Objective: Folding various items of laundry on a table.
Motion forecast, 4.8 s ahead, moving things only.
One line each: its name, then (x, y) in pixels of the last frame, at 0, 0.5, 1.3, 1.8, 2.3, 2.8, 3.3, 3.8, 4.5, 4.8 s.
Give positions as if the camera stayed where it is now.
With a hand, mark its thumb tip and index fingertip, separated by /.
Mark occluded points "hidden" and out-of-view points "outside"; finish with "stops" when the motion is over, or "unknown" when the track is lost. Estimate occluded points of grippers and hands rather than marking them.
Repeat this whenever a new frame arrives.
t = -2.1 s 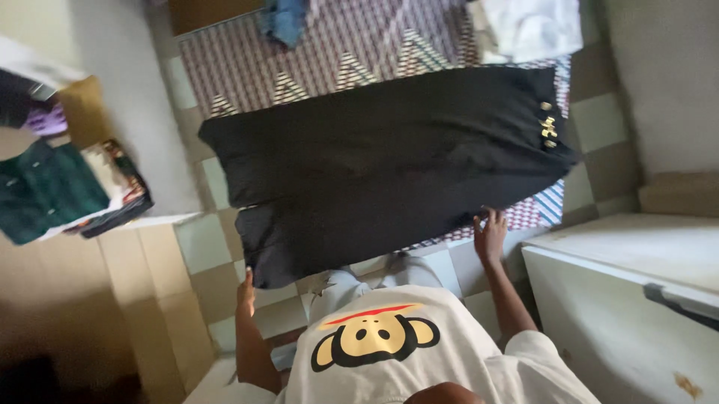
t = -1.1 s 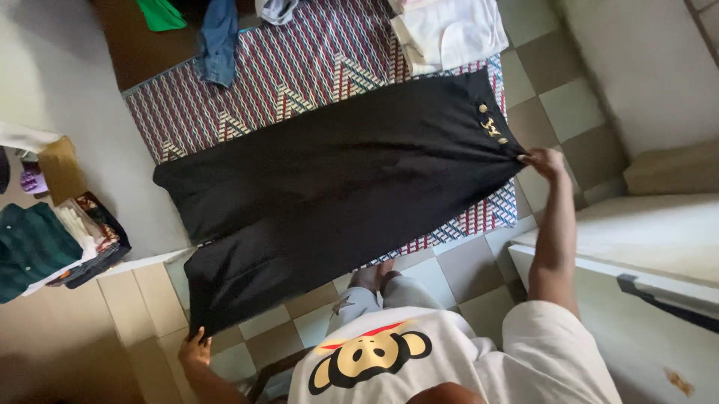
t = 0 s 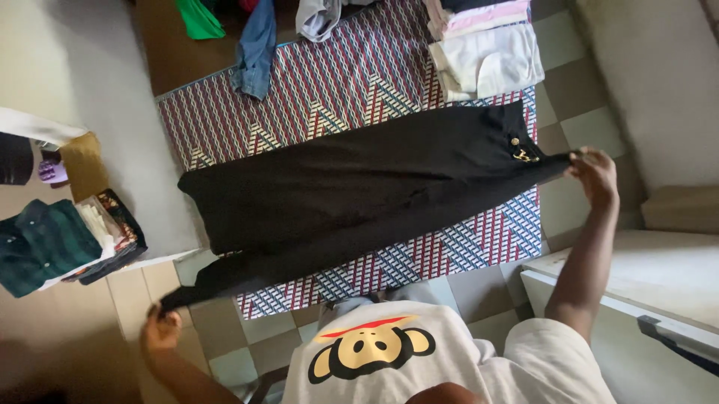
black trousers: (368, 193) (357, 176) (357, 173) (366, 148) (378, 146) (384, 148) (376, 161) (383, 158) (388, 150) (388, 150)
left hand: (156, 295)/(160, 295) (157, 210)/(163, 203) (263, 234)/(260, 229) (366, 178)/(373, 191) (406, 167)/(398, 161) (446, 168)/(420, 149) (442, 173)/(420, 159) (437, 176)/(419, 165) (438, 173)/(419, 161) (438, 172)/(414, 158)
right hand: (574, 155)/(580, 148) (534, 91)/(532, 88) (515, 137)/(536, 120) (520, 122)/(535, 115) (529, 112)/(533, 105) (522, 116)/(529, 104) (503, 129)/(517, 121) (521, 135)/(530, 127) (511, 88)/(515, 82) (507, 88)/(520, 75)

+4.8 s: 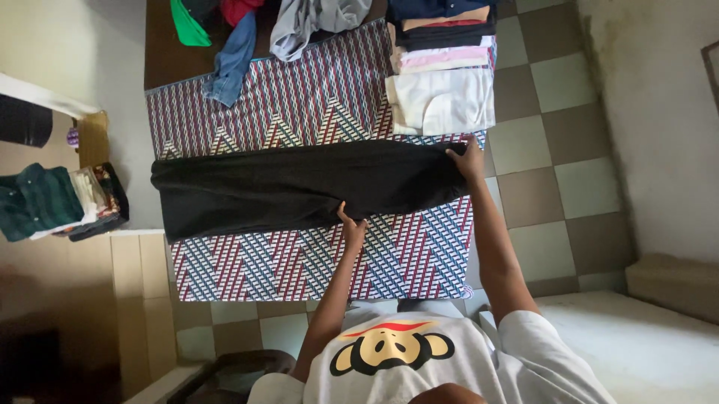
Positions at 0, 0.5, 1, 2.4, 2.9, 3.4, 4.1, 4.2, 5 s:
black trousers: (318, 186) (315, 189) (291, 194) (295, 190) (294, 195) (321, 192) (305, 177) (305, 177) (330, 179)
left hand: (365, 217)/(343, 199) (362, 221)/(338, 209) (282, 195)/(276, 188) (162, 172)/(159, 172) (141, 180)/(134, 165) (185, 277)/(191, 287) (226, 275)/(213, 270) (217, 261)/(206, 256) (203, 224)/(207, 223)
right hand: (450, 148)/(467, 138) (449, 149)/(463, 139) (360, 166)/(358, 154) (367, 145)/(373, 141) (376, 147)/(384, 139) (383, 139)/(390, 128) (284, 237)/(273, 213) (283, 234)/(269, 216) (189, 177)/(189, 170)

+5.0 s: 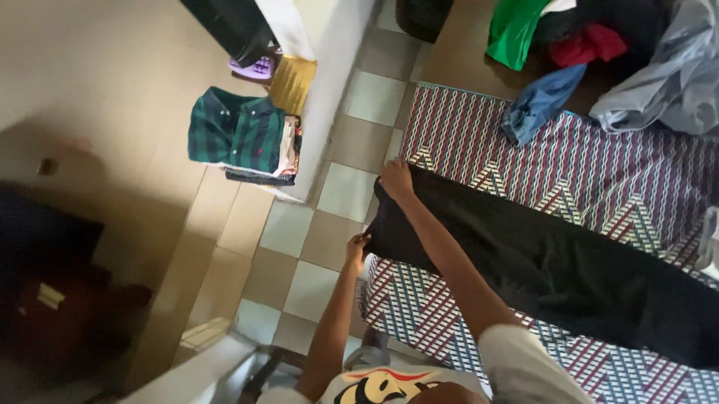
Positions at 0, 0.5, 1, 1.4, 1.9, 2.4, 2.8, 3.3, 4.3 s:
black trousers: (573, 275) (545, 266) (554, 263) (552, 273) (569, 279) (576, 289) (570, 286) (578, 284) (582, 287)
left hand: (372, 234)/(369, 231) (356, 226)/(355, 232) (370, 222)/(375, 224) (370, 237)/(362, 228) (485, 310)/(499, 286) (438, 255)/(431, 240) (440, 219)/(422, 217) (448, 201)/(435, 188) (463, 271)/(463, 239)
right hand: (381, 179)/(384, 171) (370, 148)/(373, 142) (382, 164)/(381, 159) (405, 161)/(402, 156) (533, 218)/(539, 208) (490, 278)/(521, 284) (482, 284)/(506, 277) (493, 290)/(522, 285) (520, 219)/(527, 217)

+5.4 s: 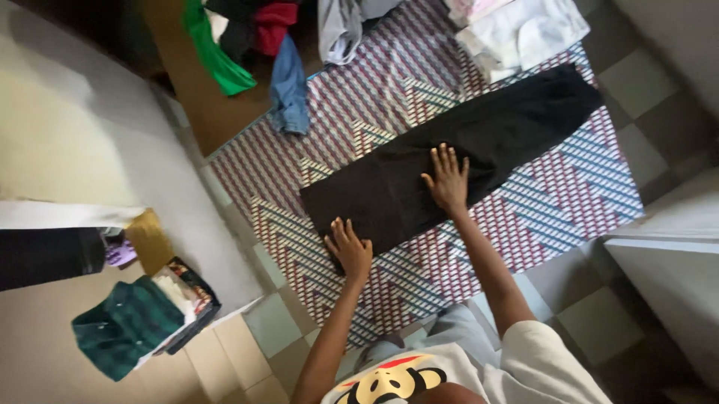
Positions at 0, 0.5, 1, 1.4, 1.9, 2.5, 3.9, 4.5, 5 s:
black trousers: (447, 160) (439, 178) (432, 180) (416, 186) (400, 193) (399, 193) (368, 208) (374, 205) (375, 205)
left hand: (366, 236)/(347, 219) (400, 199)/(378, 185) (399, 198)/(378, 184) (399, 198)/(379, 183) (396, 200)/(375, 185) (396, 199)/(375, 185) (379, 203)/(366, 193) (380, 198)/(374, 201) (369, 208)/(359, 209)
right hand: (422, 173)/(434, 147) (515, 131)/(526, 120) (569, 106)/(584, 107) (515, 127)/(522, 118) (422, 187)/(436, 170) (418, 175)/(422, 143) (376, 202)/(373, 187) (382, 190)/(375, 164) (385, 190)/(376, 165)

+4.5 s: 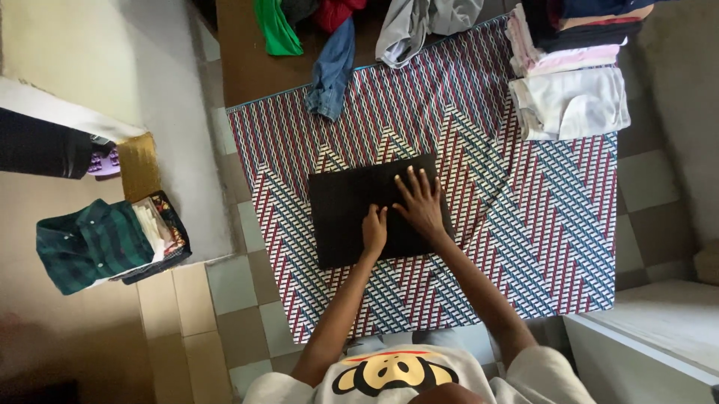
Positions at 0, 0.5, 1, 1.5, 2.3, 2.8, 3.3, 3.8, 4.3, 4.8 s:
black trousers: (379, 212) (380, 212) (372, 215) (397, 214) (407, 204) (402, 204) (407, 205) (403, 202) (405, 227) (413, 238)
left hand: (386, 207)/(379, 208) (373, 213)/(363, 210) (328, 223)/(314, 210) (409, 221)/(397, 194) (444, 237)/(436, 207) (439, 237)/(430, 208) (428, 227)/(411, 204) (395, 219)/(384, 214) (420, 264)/(405, 250) (434, 262)/(441, 268)
right hand: (395, 201)/(399, 174) (395, 202)/(397, 175) (366, 218)/(370, 193) (410, 201)/(396, 200) (424, 183)/(440, 160) (389, 177)/(398, 151) (423, 182)/(440, 160) (428, 211)/(435, 209) (433, 218)/(427, 208) (434, 214)/(429, 195)

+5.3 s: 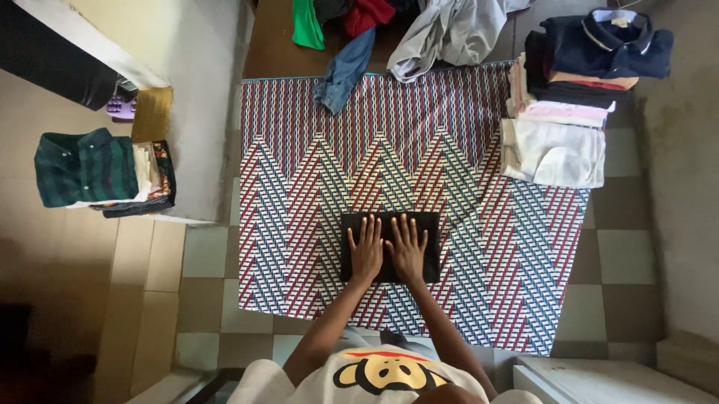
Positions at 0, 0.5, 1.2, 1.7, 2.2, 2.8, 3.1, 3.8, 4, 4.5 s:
black trousers: (390, 247) (391, 246) (385, 245) (384, 251) (388, 253) (390, 254) (400, 255) (484, 276) (504, 275) (543, 224)
left hand: (383, 239)/(378, 218) (381, 237)/(378, 216) (379, 236)/(376, 214) (353, 254)/(337, 236) (359, 247)/(340, 244) (363, 249)/(355, 240) (368, 248)/(362, 252) (452, 272)/(444, 256) (474, 272)/(463, 256) (504, 218)/(488, 222)
right hand: (386, 239)/(394, 217) (405, 233)/(419, 212) (411, 241)/(429, 222) (415, 276)/(434, 262) (425, 257)/(439, 255) (425, 251)/(433, 247) (438, 255)/(442, 252) (527, 275)/(522, 269) (545, 276)/(543, 270) (592, 231)/(591, 224)

